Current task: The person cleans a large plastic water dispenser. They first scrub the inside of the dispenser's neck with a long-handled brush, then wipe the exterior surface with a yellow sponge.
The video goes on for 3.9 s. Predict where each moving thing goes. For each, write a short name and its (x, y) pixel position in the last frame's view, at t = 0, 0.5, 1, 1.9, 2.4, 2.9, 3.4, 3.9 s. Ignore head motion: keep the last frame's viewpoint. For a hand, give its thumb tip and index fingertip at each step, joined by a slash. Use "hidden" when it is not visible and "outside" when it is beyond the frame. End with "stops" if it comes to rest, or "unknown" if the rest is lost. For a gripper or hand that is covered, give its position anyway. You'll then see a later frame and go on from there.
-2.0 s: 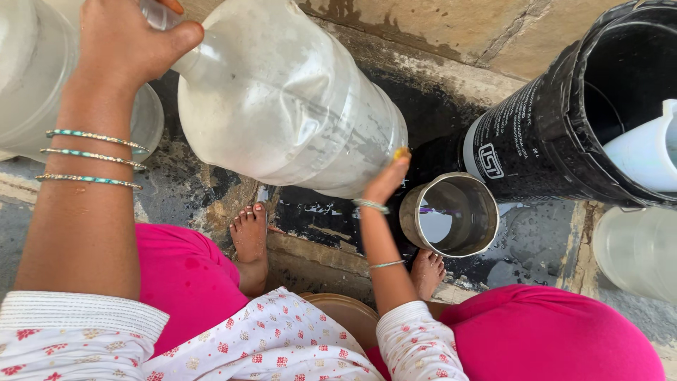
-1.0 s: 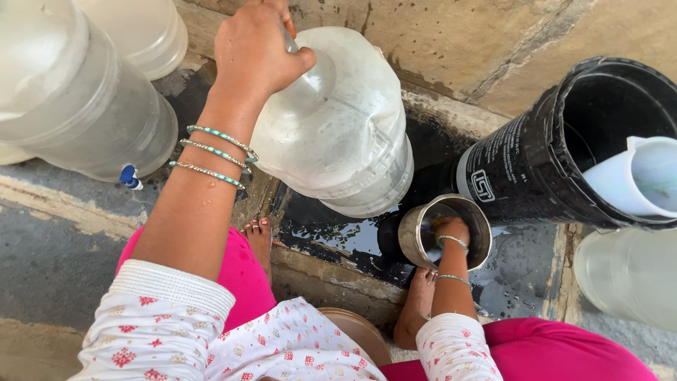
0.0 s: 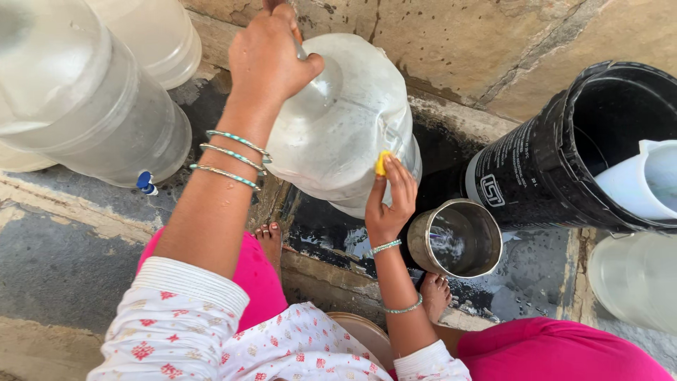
yellow sponge: (383, 163) (336, 181) (312, 151) (349, 110) (350, 151) (353, 164) (414, 162) (419, 168)
left hand: (313, 60)/(292, 39) (315, 57)/(292, 24) (331, 51)/(305, 21) (322, 52)/(302, 37) (317, 53)/(298, 37) (306, 50)/(288, 38) (298, 47)/(280, 37) (280, 58)/(267, 49)
right hand: (387, 169)/(391, 156) (339, 188)/(329, 175) (307, 176)/(306, 136) (306, 165)/(342, 112) (319, 197)/(347, 154) (315, 216)/(354, 167) (407, 172)/(419, 160) (408, 174)/(422, 166)

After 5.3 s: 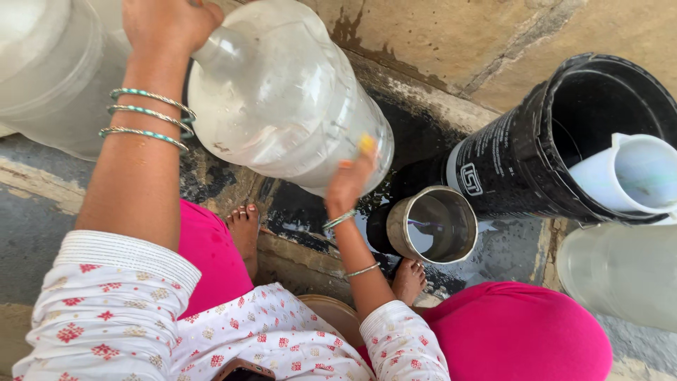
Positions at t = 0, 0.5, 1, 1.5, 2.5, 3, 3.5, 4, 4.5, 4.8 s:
large translucent plastic water jug: hidden (288, 94) (291, 104) (296, 98) (310, 106) (309, 112) (312, 102) (302, 92) stops
yellow sponge: (366, 144) (314, 144) (366, 113) (352, 111) (269, 128) (272, 135) (275, 141) (334, 147) (314, 155) (345, 136)
right hand: (345, 167)/(369, 145) (302, 192)/(327, 147) (372, 144)/(373, 111) (325, 163)/(362, 109) (216, 182)/(246, 125) (264, 111)/(322, 37) (231, 188)/(260, 141) (291, 177)/(345, 140) (266, 196)/(320, 152) (289, 182)/(342, 136)

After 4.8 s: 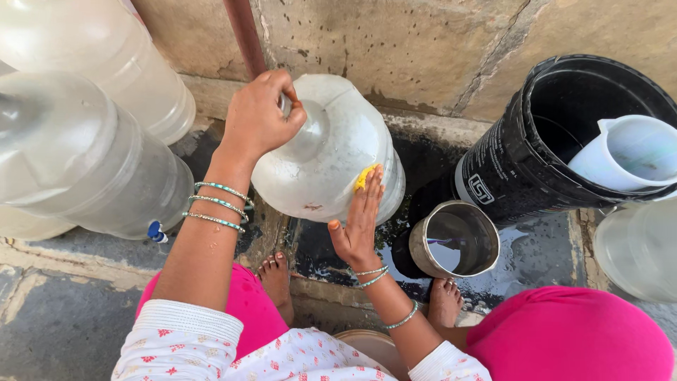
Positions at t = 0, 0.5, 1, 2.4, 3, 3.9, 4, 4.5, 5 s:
large translucent plastic water jug: (328, 150) (325, 148) (326, 145) (319, 157) (312, 161) (314, 159) (315, 154) (311, 155) (306, 157)
yellow sponge: (366, 177) (382, 174) (373, 182) (407, 211) (386, 188) (401, 212) (403, 203) (365, 183) (348, 199)
left hand: (297, 107)/(287, 101) (294, 100)/(284, 94) (293, 96)/(281, 88) (247, 104)/(247, 95) (241, 97)/(233, 94) (239, 104)/(232, 101) (237, 103)/(231, 101) (230, 100)/(225, 99) (227, 96)/(216, 94)
right hand: (326, 226)/(363, 178) (364, 202)/(387, 178) (356, 217)/(380, 183) (431, 217)/(398, 204) (379, 211)/(389, 183) (414, 215)/(392, 203) (403, 212)/(399, 203) (360, 222)/(371, 182) (333, 239)/(359, 195)

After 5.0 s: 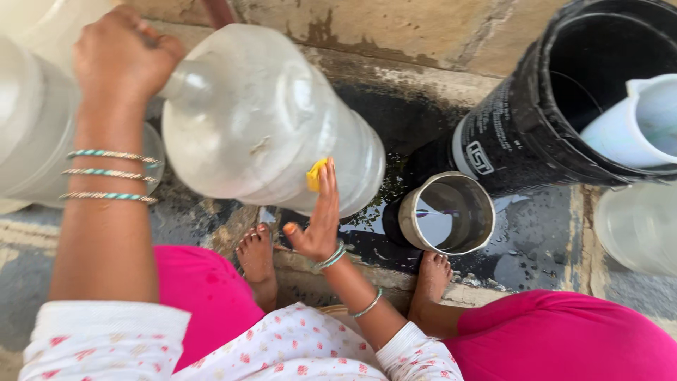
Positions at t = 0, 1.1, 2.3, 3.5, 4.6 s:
large translucent plastic water jug: (270, 122) (251, 128) (254, 129) (267, 147) (258, 125)
yellow sponge: (316, 174) (316, 104) (307, 81) (229, 168) (356, 163)
left hand: (160, 44)/(146, 41) (204, 53)/(171, 27) (223, 52)/(188, 23) (249, 40)/(240, 41) (211, 44)/(193, 30)
right hand: (296, 221)/(331, 168) (331, 142)/(332, 94) (298, 108)/(320, 62) (181, 234)/(199, 189) (351, 174)/(367, 145)

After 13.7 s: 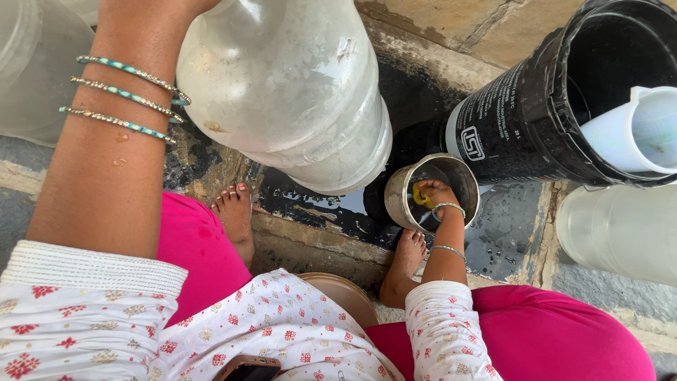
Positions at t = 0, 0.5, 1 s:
yellow sponge: (421, 194) (423, 199) (429, 208)

